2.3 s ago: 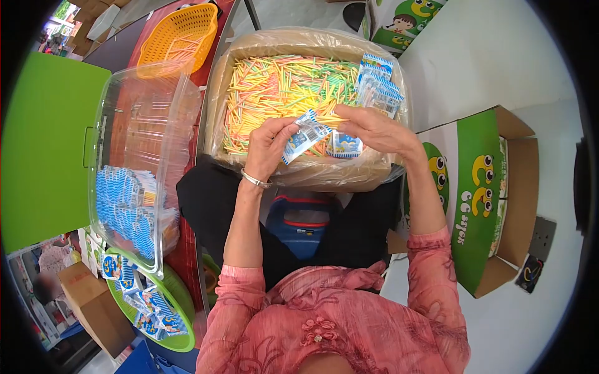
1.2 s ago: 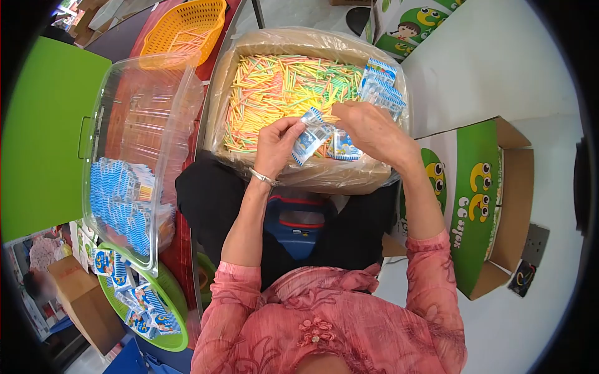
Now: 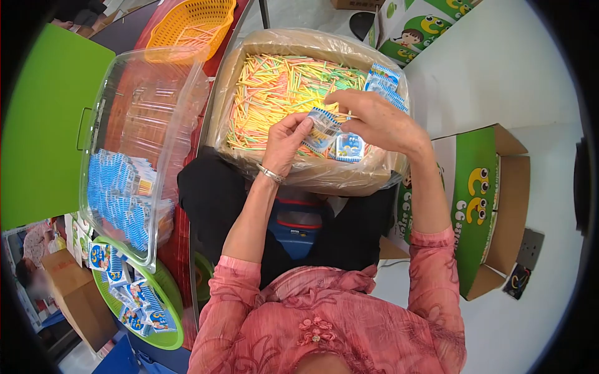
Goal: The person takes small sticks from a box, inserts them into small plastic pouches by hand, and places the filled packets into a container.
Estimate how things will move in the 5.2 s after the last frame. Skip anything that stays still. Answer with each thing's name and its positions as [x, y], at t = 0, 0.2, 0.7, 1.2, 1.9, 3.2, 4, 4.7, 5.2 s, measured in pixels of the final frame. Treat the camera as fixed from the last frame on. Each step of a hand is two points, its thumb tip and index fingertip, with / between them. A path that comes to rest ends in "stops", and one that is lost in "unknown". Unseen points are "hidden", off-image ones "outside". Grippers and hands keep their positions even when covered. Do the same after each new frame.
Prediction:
small blue-and-white plastic pouch: [320, 131] [320, 130] [312, 122] [317, 119] [325, 127] [383, 129] hidden hidden hidden
stack of filled blue packets: [386, 88] [386, 88] [386, 88] [386, 88] [386, 88] [399, 91] [419, 119] [389, 102] [307, 112]
left hand: [308, 121]/[314, 117] [308, 120]/[314, 116] [297, 114]/[307, 108] [298, 118]/[306, 113] [307, 123]/[314, 119] [381, 95]/[367, 63] [382, 142]/[392, 103] [380, 140]/[356, 86] [336, 132]/[307, 91]
right hand: [346, 123]/[335, 104] [348, 115]/[346, 107] [332, 111]/[333, 90] [330, 119]/[325, 95] [330, 115]/[332, 111] [389, 129]/[401, 104] [394, 131]/[413, 111] [357, 118]/[364, 92] [308, 126]/[313, 88]

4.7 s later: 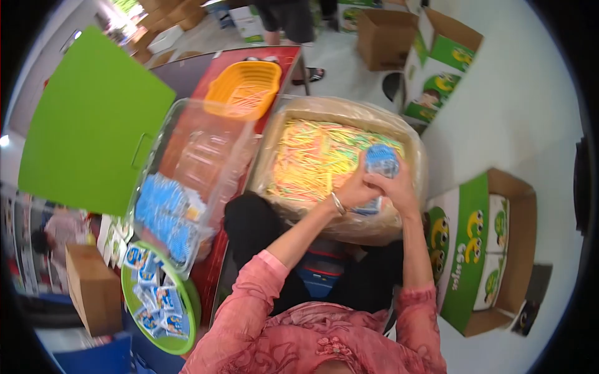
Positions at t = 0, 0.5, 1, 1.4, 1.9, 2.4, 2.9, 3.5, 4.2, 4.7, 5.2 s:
stack of filled blue packets: [381, 162] [318, 170] [137, 205] [161, 217] [158, 219] [158, 220] [169, 214] [177, 220] hidden hidden hidden
left hand: [387, 193]/[371, 150] [349, 186]/[329, 154] [199, 189]/[168, 171] [180, 188]/[177, 173] [179, 199]/[180, 197] [184, 221]/[176, 198] [189, 216]/[183, 187] [192, 216]/[186, 191] [301, 177]/[304, 155] [316, 155]/[315, 145] [322, 156]/[321, 146]
right hand: [366, 176]/[373, 154] [326, 181]/[332, 152] [174, 202]/[160, 176] [190, 214]/[170, 200] [188, 226]/[166, 210] [197, 219]/[178, 205] [201, 218]/[197, 207] [197, 219]/[195, 212] unknown

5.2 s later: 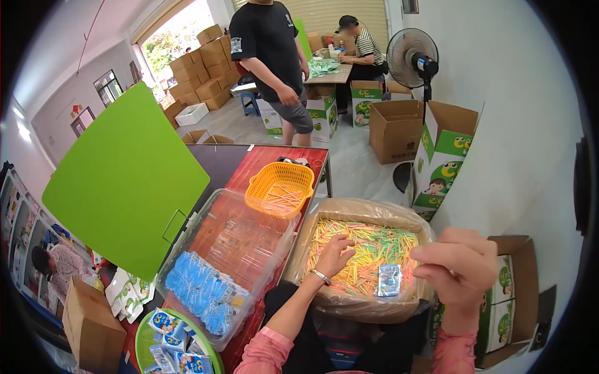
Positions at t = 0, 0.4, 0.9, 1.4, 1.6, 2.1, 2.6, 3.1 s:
left hand: [353, 252]/[352, 244] [353, 258]/[352, 247] [356, 265]/[354, 254] [350, 281]/[354, 269] stops
right hand: [406, 272]/[419, 255] [365, 277]/[360, 269] [416, 227]/[387, 223] [367, 285]/[359, 274] [385, 265]/[371, 253] [411, 223]/[412, 209] [408, 318]/[425, 277] [358, 275]/[357, 268]

